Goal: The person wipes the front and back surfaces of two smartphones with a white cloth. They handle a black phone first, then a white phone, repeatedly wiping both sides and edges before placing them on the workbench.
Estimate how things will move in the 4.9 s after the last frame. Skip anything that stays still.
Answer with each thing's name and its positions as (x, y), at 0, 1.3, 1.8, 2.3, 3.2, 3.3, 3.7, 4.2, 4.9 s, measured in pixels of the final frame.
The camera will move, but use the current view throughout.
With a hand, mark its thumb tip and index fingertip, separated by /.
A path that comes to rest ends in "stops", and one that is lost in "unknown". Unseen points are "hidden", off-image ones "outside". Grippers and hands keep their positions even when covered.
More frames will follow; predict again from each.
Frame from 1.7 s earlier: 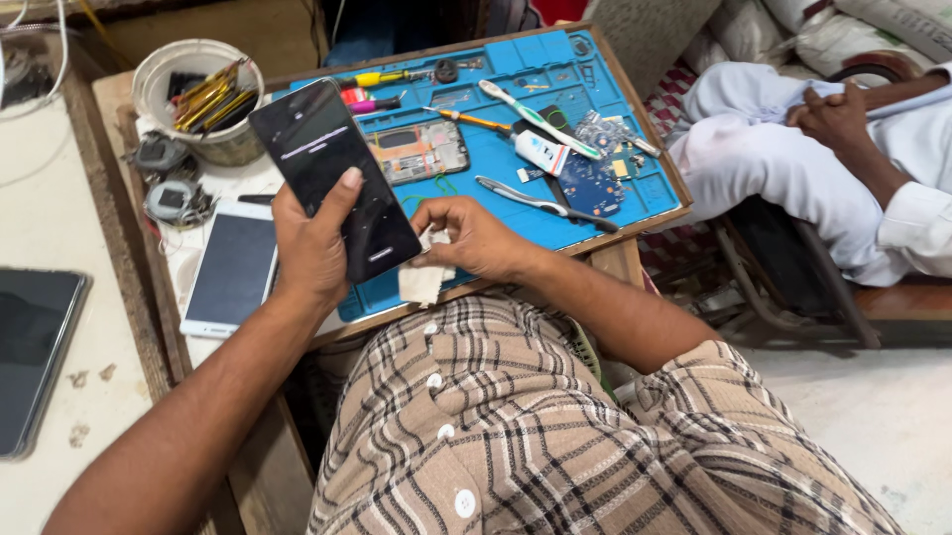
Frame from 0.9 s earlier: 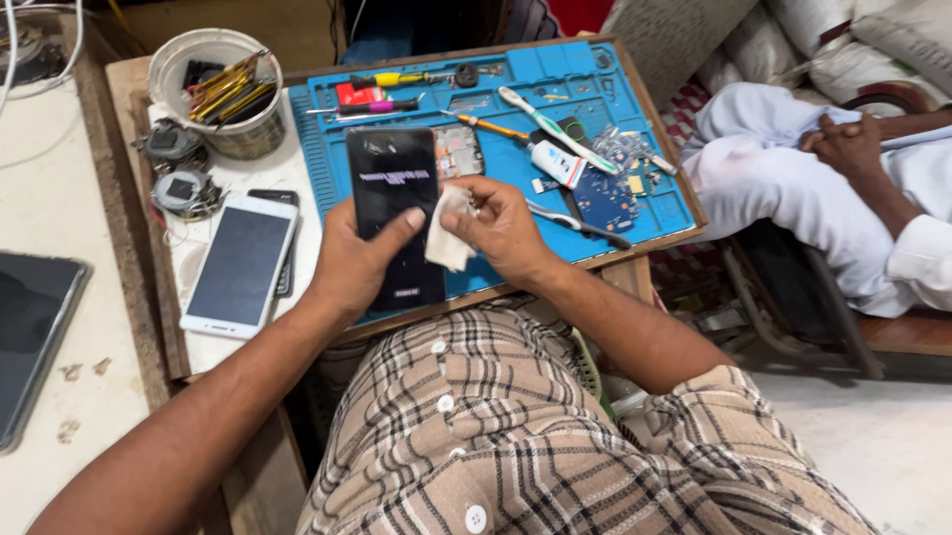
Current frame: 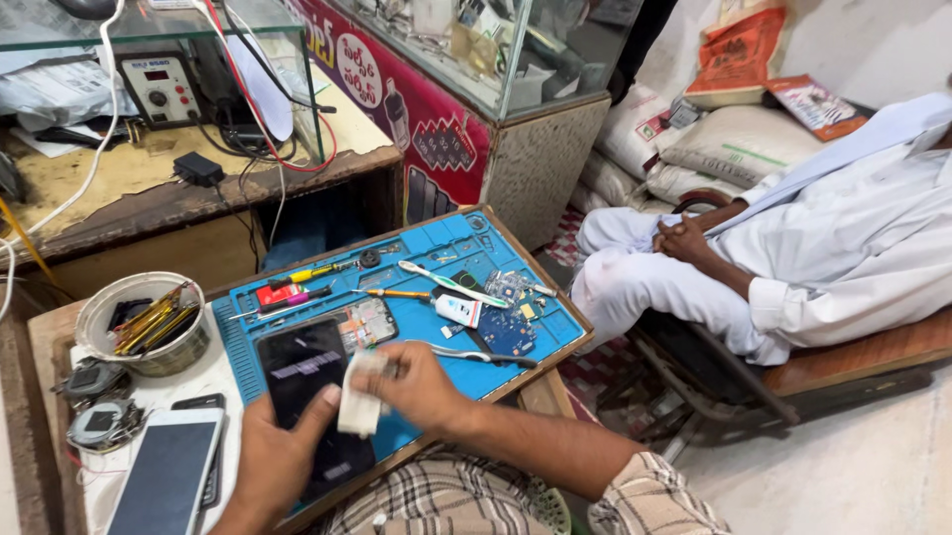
smartphone with black screen and cream back: (317, 409) (241, 384) (281, 407) (287, 407) (285, 398) (300, 395) (282, 395) (276, 404) (243, 391)
white cloth: (361, 394) (330, 418) (349, 413) (358, 412) (357, 423) (355, 408) (359, 422) (337, 398) (370, 419)
left hand: (335, 397)/(335, 391) (257, 372)/(260, 355) (286, 402)/(314, 358) (299, 403)/(335, 368) (206, 392)/(302, 339) (201, 390)/(338, 348) (197, 380)/(296, 337) (191, 387)/(299, 347) (131, 379)/(269, 329)
right hand: (355, 381)/(354, 381) (327, 414)/(329, 412) (343, 401)/(336, 404) (350, 400)/(343, 405) (347, 410)/(340, 420) (354, 390)/(339, 404) (348, 413)/(343, 417) (334, 386)/(326, 410) (356, 419)/(346, 408)

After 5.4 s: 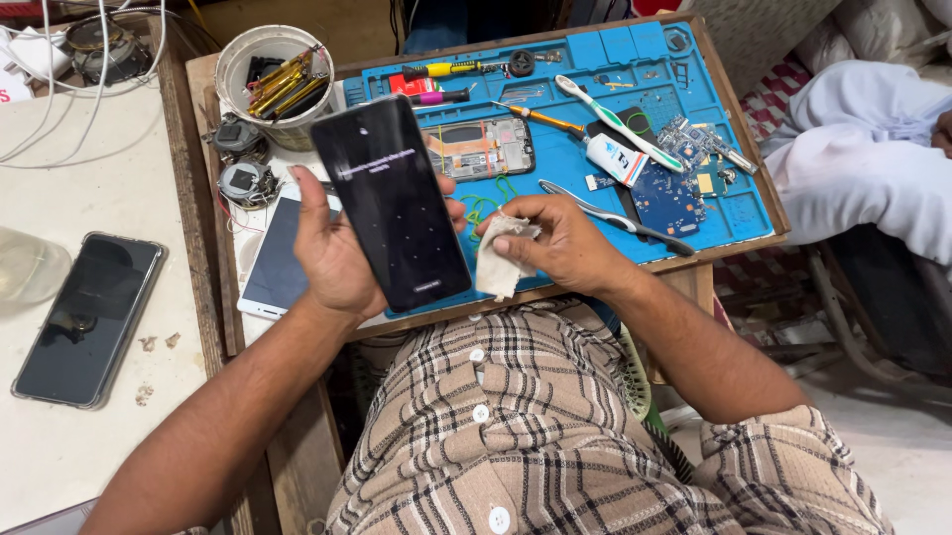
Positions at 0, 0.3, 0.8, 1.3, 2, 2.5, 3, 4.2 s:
smartphone with black screen and cream back: (391, 204) (401, 210) (436, 235) (436, 230) (445, 244) (398, 216) (433, 237) (438, 252)
white cloth: (501, 257) (503, 254) (490, 234) (484, 216) (489, 202) (471, 281) (486, 256) (489, 273)
left hand: (284, 170)/(421, 154) (328, 172)/(428, 159) (444, 213)/(457, 201) (442, 209)/(451, 203) (456, 215)/(464, 213) (413, 192)/(421, 183) (441, 209)/(448, 209) (449, 220)/(460, 218)
right hand: (495, 246)/(484, 238) (503, 238)/(492, 214) (486, 221)/(487, 202) (480, 214)/(484, 210) (478, 204)/(496, 201) (465, 259)/(479, 246) (480, 244)/(482, 211) (477, 268)/(475, 171)

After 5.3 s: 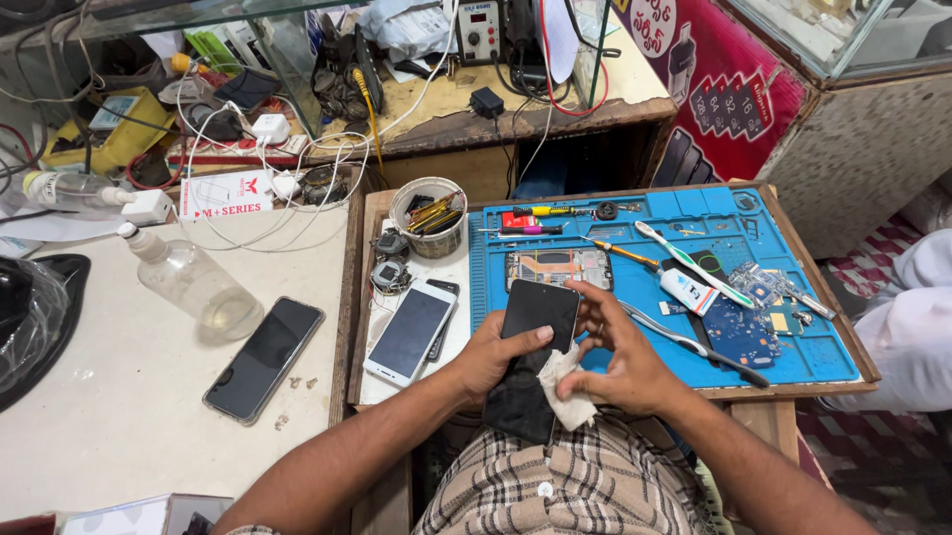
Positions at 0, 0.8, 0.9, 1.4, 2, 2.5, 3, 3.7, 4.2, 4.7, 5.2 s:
smartphone with black screen and cream back: (531, 361) (533, 366) (529, 365) (525, 359) (530, 360) (539, 362) (545, 342) (538, 337) (526, 324) (526, 326) (532, 336)
white cloth: (567, 388) (578, 335) (577, 326) (580, 321) (577, 337) (574, 372) (592, 325) (528, 265) (502, 327) (511, 276) (529, 253)
left hand: (546, 333)/(557, 334) (548, 338)/(559, 332) (549, 336)/(557, 331) (544, 324)/(556, 324) (552, 331)/(561, 330) (554, 329)/(565, 329) (514, 317)/(573, 325) (493, 295)/(561, 288) (435, 287)/(544, 273) (429, 296)/(544, 284) (438, 285)/(554, 277)
right hand: (562, 387)/(570, 290) (568, 343)/(571, 291) (570, 326)/(566, 294) (568, 319)/(571, 276) (567, 330)/(570, 282) (568, 368)/(575, 283) (580, 323)/(589, 271) (516, 446)/(528, 298) (508, 462)/(504, 333) (513, 442)/(512, 300) (522, 397)/(532, 276)

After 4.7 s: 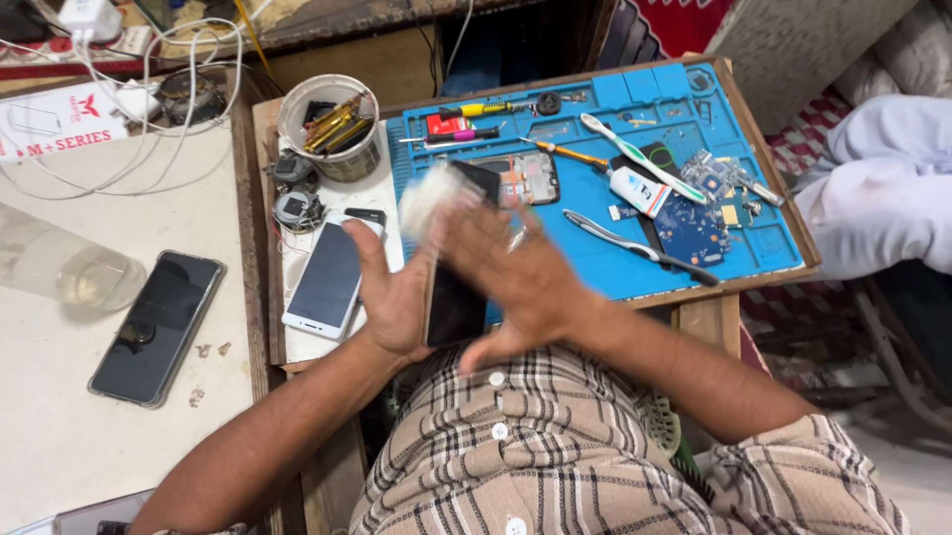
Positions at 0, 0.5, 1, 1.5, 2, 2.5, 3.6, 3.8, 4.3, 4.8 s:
smartphone with black screen and cream back: (461, 256) (468, 267) (441, 241) (439, 244) (448, 245) (455, 258) (444, 242) (454, 253) (465, 259) (461, 272)
white cloth: (436, 201) (454, 170) (418, 315) (420, 255) (424, 223) (470, 161) (444, 216) (450, 212) (479, 179) (468, 184)
left hand: (340, 235)/(477, 205) (346, 222)/(487, 195) (308, 210)/(458, 185) (372, 192)/(469, 181) (387, 197)/(462, 197) (407, 205)/(484, 205) (335, 197)/(470, 189) (413, 196)/(482, 190) (418, 199)/(490, 196) (419, 204)/(484, 197)
right hand: (459, 382)/(440, 230) (463, 335)/(461, 198) (461, 340)/(431, 334) (445, 391)/(409, 268) (451, 370)/(426, 244) (458, 324)/(466, 191) (459, 357)/(443, 241) (450, 375)/(430, 248) (465, 351)/(461, 218) (469, 360)/(455, 228)

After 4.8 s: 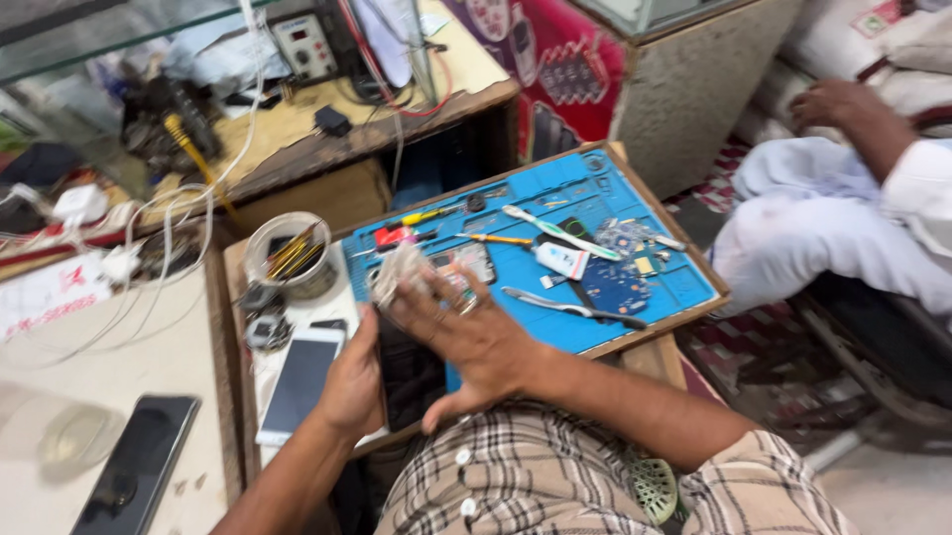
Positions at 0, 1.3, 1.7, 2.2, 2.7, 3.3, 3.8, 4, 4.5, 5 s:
smartphone with black screen and cream back: (411, 354) (376, 321) (412, 337) (418, 350) (412, 344) (412, 374) (422, 389) (428, 392) stops
white cloth: (400, 278) (374, 389) (405, 251) (424, 284) (416, 317) (408, 306) (423, 307) (434, 313) stops
left hand: (363, 301)/(422, 284) (297, 298)/(375, 263) (354, 295)/(422, 280) (341, 299)/(434, 291) (326, 299)/(414, 272) (346, 296)/(433, 293) (403, 310)/(471, 340) (415, 314)/(475, 347) (446, 338)/(472, 343) (450, 341)/(472, 345)
right hand: (426, 434)/(394, 316) (416, 406)/(393, 401) (444, 407)/(412, 279) (460, 374)/(435, 306) (439, 373)/(409, 326) (440, 416)/(404, 321) (465, 374)/(423, 307) (474, 371)/(426, 309) (475, 371)/(423, 313) (472, 385)/(428, 316)

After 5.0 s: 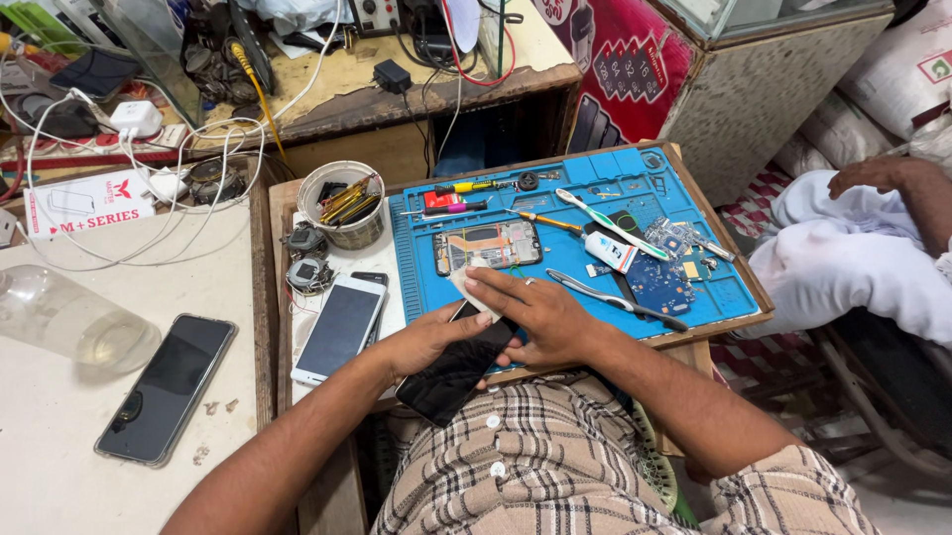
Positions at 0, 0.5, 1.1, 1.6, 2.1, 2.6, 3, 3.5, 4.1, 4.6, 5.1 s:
smartphone with black screen and cream back: (455, 364) (454, 365) (454, 365) (455, 363) (454, 364) (455, 365) (454, 365) (454, 366) (458, 362) (486, 333) (444, 299)
white cloth: (470, 290) (470, 290) (472, 289) (471, 287) (470, 286) (470, 287) (470, 287) (469, 287) (476, 276) (501, 276) (444, 334)
left hand: (486, 314)/(500, 323) (486, 315)/(497, 319) (488, 317)/(499, 325) (488, 318)/(498, 323) (488, 317)/(500, 320) (487, 316)/(499, 321) (488, 317)/(499, 321) (487, 317)/(501, 320) (463, 301)/(495, 300) (506, 370)/(468, 268) (412, 266)/(469, 239)
right hand: (497, 361)/(469, 286) (494, 363)/(469, 286) (496, 365)/(469, 284) (501, 361)/(469, 285) (499, 364)/(468, 286) (497, 364)/(467, 286) (499, 363)/(468, 286) (501, 362)/(467, 286) (507, 326)/(468, 280) (523, 297)/(498, 273) (444, 463)/(439, 329)

